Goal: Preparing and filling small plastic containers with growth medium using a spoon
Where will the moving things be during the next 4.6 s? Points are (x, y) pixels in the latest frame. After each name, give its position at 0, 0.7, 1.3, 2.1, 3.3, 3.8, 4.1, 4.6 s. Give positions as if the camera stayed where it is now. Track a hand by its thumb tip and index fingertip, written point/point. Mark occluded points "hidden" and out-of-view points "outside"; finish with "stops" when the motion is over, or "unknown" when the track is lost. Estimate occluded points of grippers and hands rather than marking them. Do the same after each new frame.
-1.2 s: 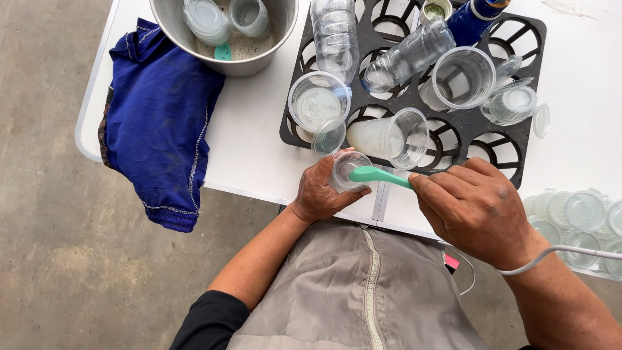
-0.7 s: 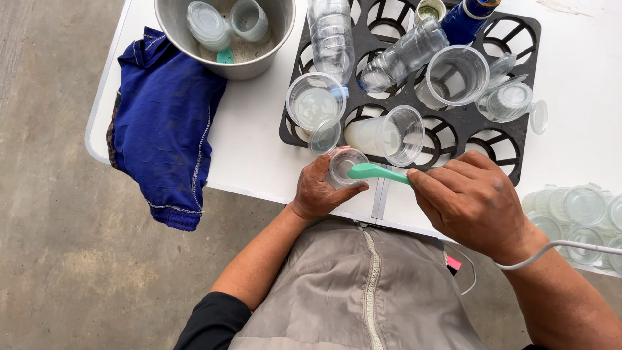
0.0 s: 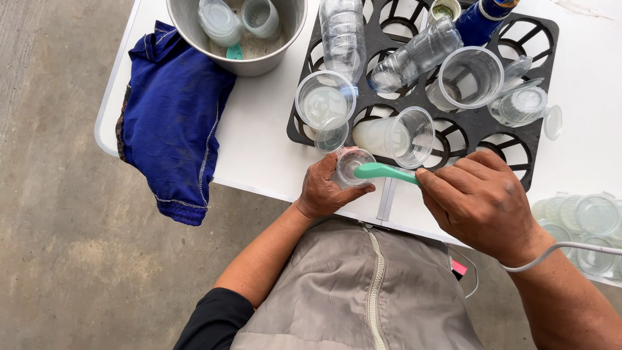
green plastic spoon: (386, 172) (385, 171) (383, 170) (440, 140) (447, 143) (402, 161) (385, 163) (383, 163)
right hand: (420, 172)/(425, 179) (420, 169)/(423, 181) (418, 170)/(420, 177) (484, 148)/(484, 151) (498, 145)/(488, 151) (446, 157)/(444, 165) (421, 163)/(426, 167) (413, 167)/(417, 168)

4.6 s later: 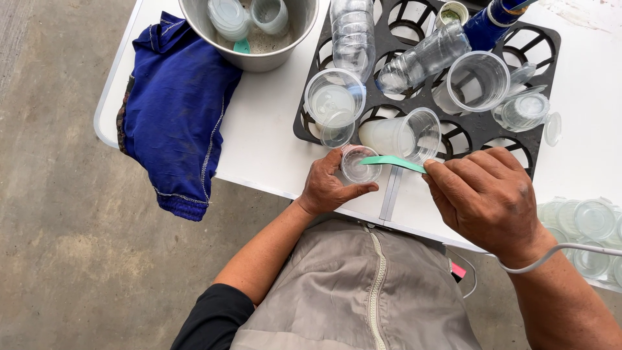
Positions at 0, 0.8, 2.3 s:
green plastic spoon: (394, 161) (392, 163) (441, 143)
right hand: (423, 167)/(427, 167) (428, 173)/(431, 170) (484, 146)/(479, 152)

